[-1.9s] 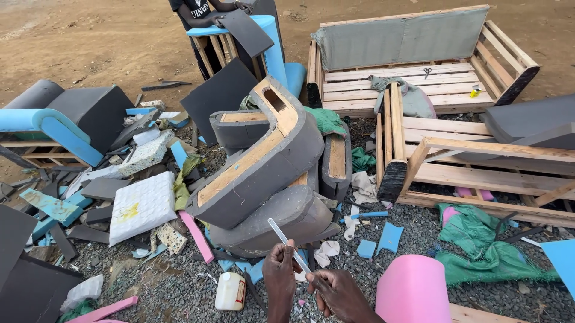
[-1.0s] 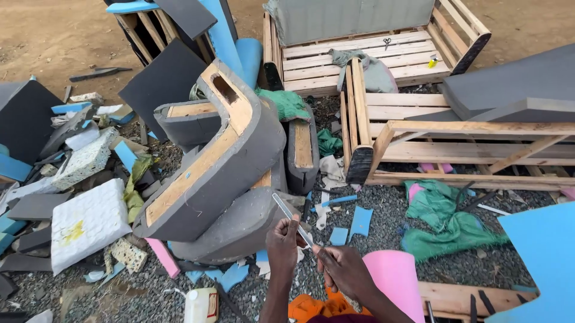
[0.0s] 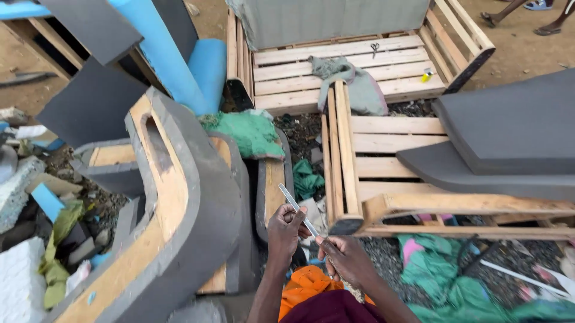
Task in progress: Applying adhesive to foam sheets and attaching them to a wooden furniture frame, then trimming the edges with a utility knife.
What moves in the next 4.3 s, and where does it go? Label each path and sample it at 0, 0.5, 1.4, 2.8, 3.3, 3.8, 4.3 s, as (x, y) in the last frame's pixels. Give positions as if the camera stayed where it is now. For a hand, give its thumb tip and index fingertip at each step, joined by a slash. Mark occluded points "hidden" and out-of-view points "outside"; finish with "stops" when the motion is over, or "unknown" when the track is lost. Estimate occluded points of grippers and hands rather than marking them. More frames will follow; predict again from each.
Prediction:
long thin metal blade knife: (314, 232) (279, 143) (188, 69) outside outside outside outside
dark grey foam strip: (93, 29) (93, 29) (93, 29) (93, 29) (93, 29) outside outside
left hand: (302, 212)/(299, 215) (266, 130)/(265, 138) (177, 63)/(181, 71) (22, 7)/(25, 12) outside outside outside
right hand: (317, 243)/(322, 264) (279, 143)/(288, 159) (190, 68)/(198, 78) outside/(116, 0) outside outside outside

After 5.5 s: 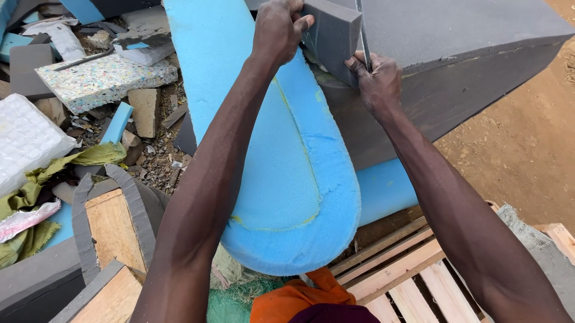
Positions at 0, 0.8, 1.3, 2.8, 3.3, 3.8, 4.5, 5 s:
long thin metal blade knife: (366, 49) (318, 58) (251, 73) hidden (348, 295) outside outside outside
dark grey foam strip: (331, 36) (302, 49) (230, 59) hidden hidden hidden hidden hidden
left hand: (312, 20)/(306, 20) (285, 26)/(289, 23) (211, 54)/(213, 56) outside/(358, 320) outside outside outside outside
right hand: (348, 64)/(353, 55) (316, 77)/(322, 64) (265, 88)/(264, 81) unknown

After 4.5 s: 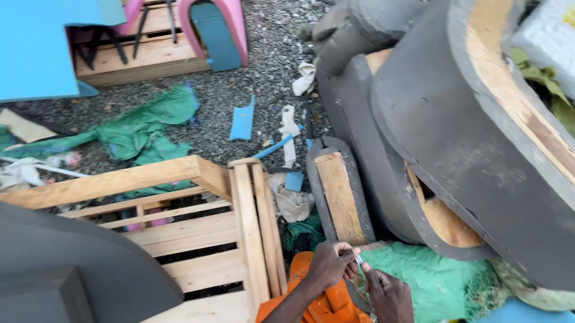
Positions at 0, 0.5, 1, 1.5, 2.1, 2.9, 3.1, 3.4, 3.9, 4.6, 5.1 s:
long thin metal blade knife: (362, 266) (268, 197) (294, 120) (285, 74) (275, 44) outside outside outside (197, 27) (205, 31) (205, 37)
left hand: (357, 253)/(356, 263) (259, 191)/(263, 199) (287, 115)/(288, 123) (274, 69)/(279, 76) (231, 48)/(234, 60) (218, 44)/(222, 53) outside outside outside outside outside
right hand: (366, 269)/(368, 297) (269, 197)/(284, 215) (296, 122)/(302, 136) (286, 69)/(293, 84) (233, 15)/(241, 24) outside outside outside (203, 48)/(203, 49) (198, 54)/(205, 51) (202, 57)/(208, 51)

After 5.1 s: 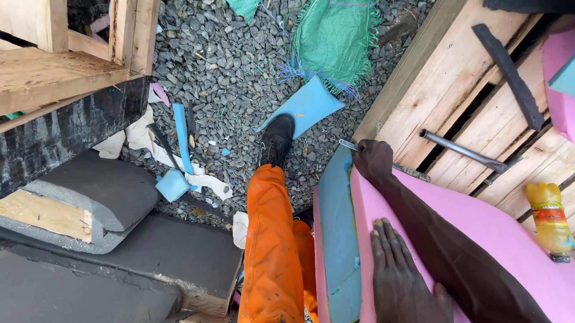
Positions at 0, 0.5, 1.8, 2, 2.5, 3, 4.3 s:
long thin metal blade knife: (385, 161) (387, 161) (428, 190) (498, 229) (505, 251) (493, 239) (501, 233)
right hand: (352, 143)/(362, 155) (353, 150)/(358, 157) (392, 181)/(387, 167) (450, 219)/(446, 199) (449, 228)/(447, 208) (444, 216)/(439, 208) (463, 217)/(466, 209)

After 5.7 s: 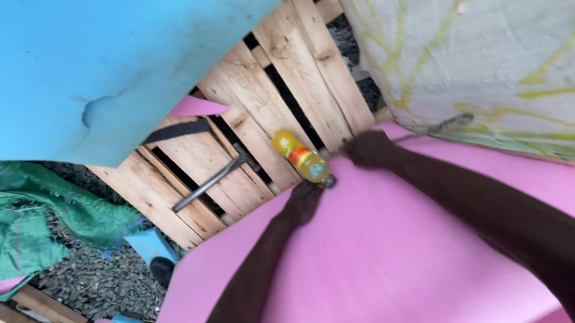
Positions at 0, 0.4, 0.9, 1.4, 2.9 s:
long thin metal blade knife: (406, 136) (415, 143) (418, 135) (369, 123) (349, 175)
left hand: (322, 188)/(329, 182) (324, 179)/(325, 181) (320, 176)/(309, 183) (282, 195)/(280, 199) (227, 293)/(210, 264)
right hand: (351, 153)/(350, 155) (352, 159)/(353, 155) (355, 156)/(356, 149) (367, 124)/(370, 119) (296, 194)/(300, 183)

